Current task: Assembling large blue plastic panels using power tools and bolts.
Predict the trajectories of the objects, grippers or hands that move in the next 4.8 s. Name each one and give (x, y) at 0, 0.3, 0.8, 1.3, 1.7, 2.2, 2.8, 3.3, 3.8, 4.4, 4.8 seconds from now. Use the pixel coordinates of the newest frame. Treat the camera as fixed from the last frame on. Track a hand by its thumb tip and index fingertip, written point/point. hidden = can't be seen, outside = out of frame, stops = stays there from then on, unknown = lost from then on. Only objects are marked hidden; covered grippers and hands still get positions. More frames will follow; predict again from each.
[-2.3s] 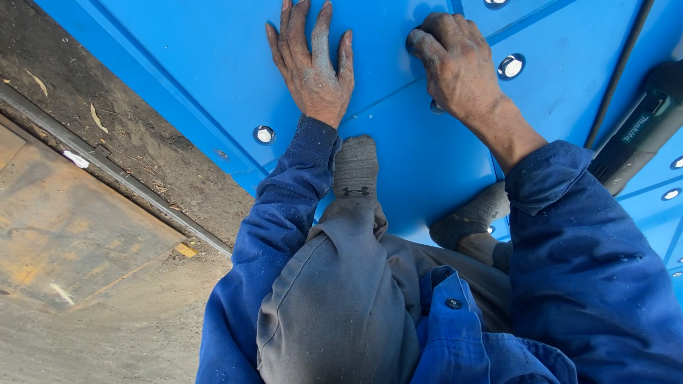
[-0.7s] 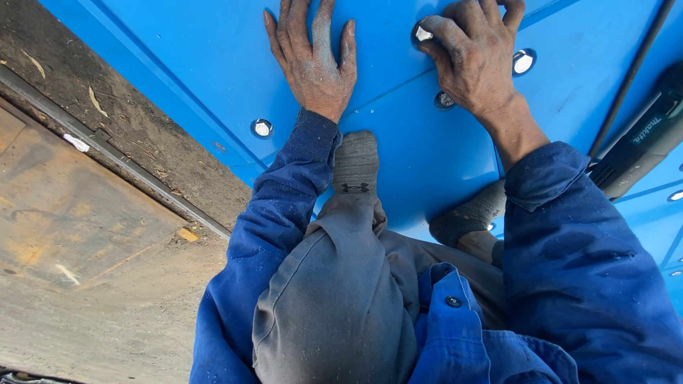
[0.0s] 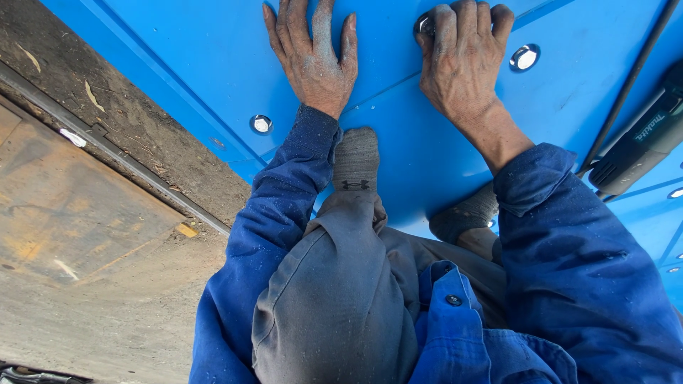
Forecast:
silver hex bolt: (426, 25) (426, 24) (426, 25) (420, 33) (421, 28) (417, 29) (423, 37) (426, 32) (424, 34) (441, 28) (451, 29)
left hand: (352, 16)/outside (353, 17)/outside (351, 19)/outside (351, 19)/outside (350, 16)/outside (350, 14)/outside (352, 29)/outside (358, 28)/outside (373, 33)/(355, 6) (442, 37)/(435, 15) (444, 37)/(449, 18)
right hand: (434, 39)/(439, 18) (434, 32)/(446, 16) (429, 39)/(446, 20) (434, 36)/(438, 20) (430, 33)/(441, 16) (435, 31)/(437, 16) (441, 48)/(436, 23) (440, 44)/(436, 22) (417, 42)/(439, 39) (581, 106)/(597, 98) (611, 159)/(614, 164)

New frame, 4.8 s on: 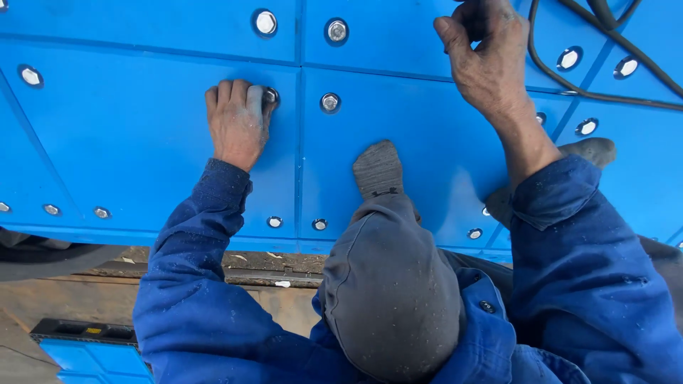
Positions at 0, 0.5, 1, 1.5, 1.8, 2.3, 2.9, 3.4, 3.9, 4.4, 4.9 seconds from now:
silver hex bolt: (269, 96) (256, 101) (271, 94) hidden hidden hidden hidden hidden hidden (273, 85) (273, 85)
left hand: (272, 101)/(258, 96) (249, 114)/(235, 110) (274, 99)/(258, 86) outside (656, 144)/outside (653, 149)/outside outside outside outside outside outside
right hand: (441, 24)/(454, 19) (583, 4)/outside outside outside outside outside outside outside outside outside unknown

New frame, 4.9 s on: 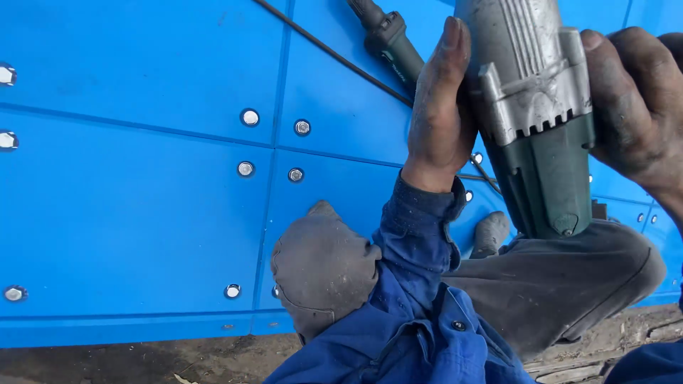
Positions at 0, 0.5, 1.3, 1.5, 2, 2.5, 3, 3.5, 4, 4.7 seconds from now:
green and silver impact wrench: (530, 107) outside (207, 75) (222, 69) (258, 28) (274, 21) outside (169, 8) outside outside
left hand: (445, 52)/(469, 20) (290, 16)/outside (177, 304)/(66, 336) (252, 212)/(204, 213) (289, 211)/(278, 201) outside outside (29, 170)/(27, 169) outside outside

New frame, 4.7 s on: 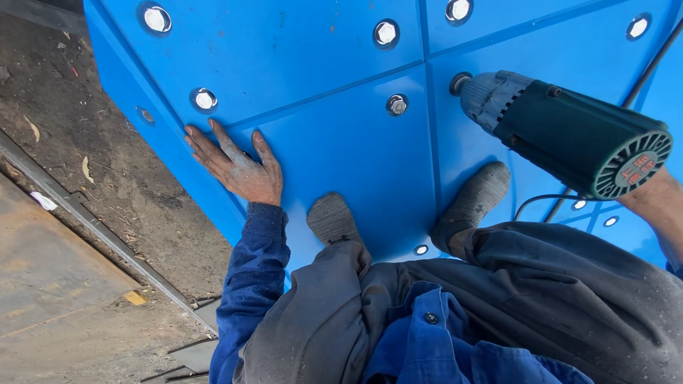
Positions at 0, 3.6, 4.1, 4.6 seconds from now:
green and silver impact wrench: (550, 126) (501, 145) (503, 151) (504, 157)
left hand: (256, 132)/(211, 120) (199, 116)/(150, 114) (353, 136)/(315, 107) (409, 124)/(412, 104)
right hand: (623, 156)/(637, 143) (540, 133)/(502, 97) unknown

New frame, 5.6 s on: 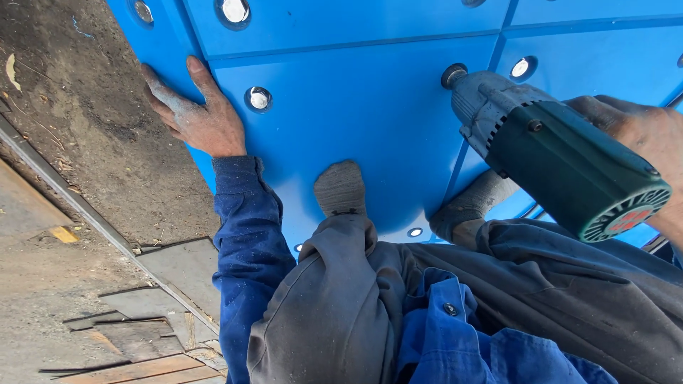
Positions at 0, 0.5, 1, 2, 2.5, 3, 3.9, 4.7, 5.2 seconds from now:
green and silver impact wrench: hidden hidden (534, 134) (535, 138) hidden hidden (314, 144) (311, 153) (307, 156)
left hand: (194, 70)/(140, 70) (203, 56)/(141, 54) (197, 59)/(143, 61) (193, 58)/(139, 63) (197, 54)/(139, 56) (206, 57)/(141, 53) (220, 70)/(159, 66) (225, 68)/(162, 66) (200, 67)/(163, 73)

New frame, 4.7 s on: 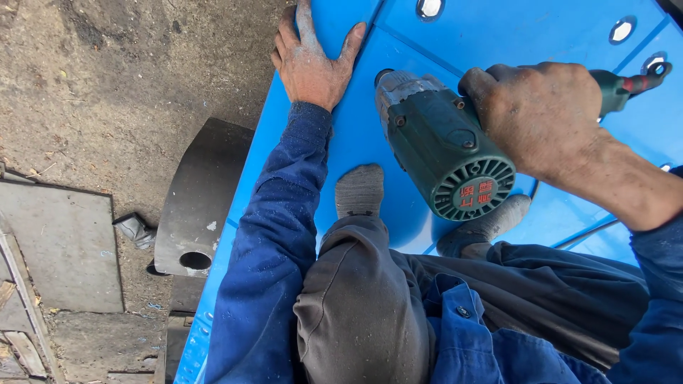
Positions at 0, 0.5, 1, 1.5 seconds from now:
left hand: (361, 34)/outside (340, 19)/(288, 1) stops

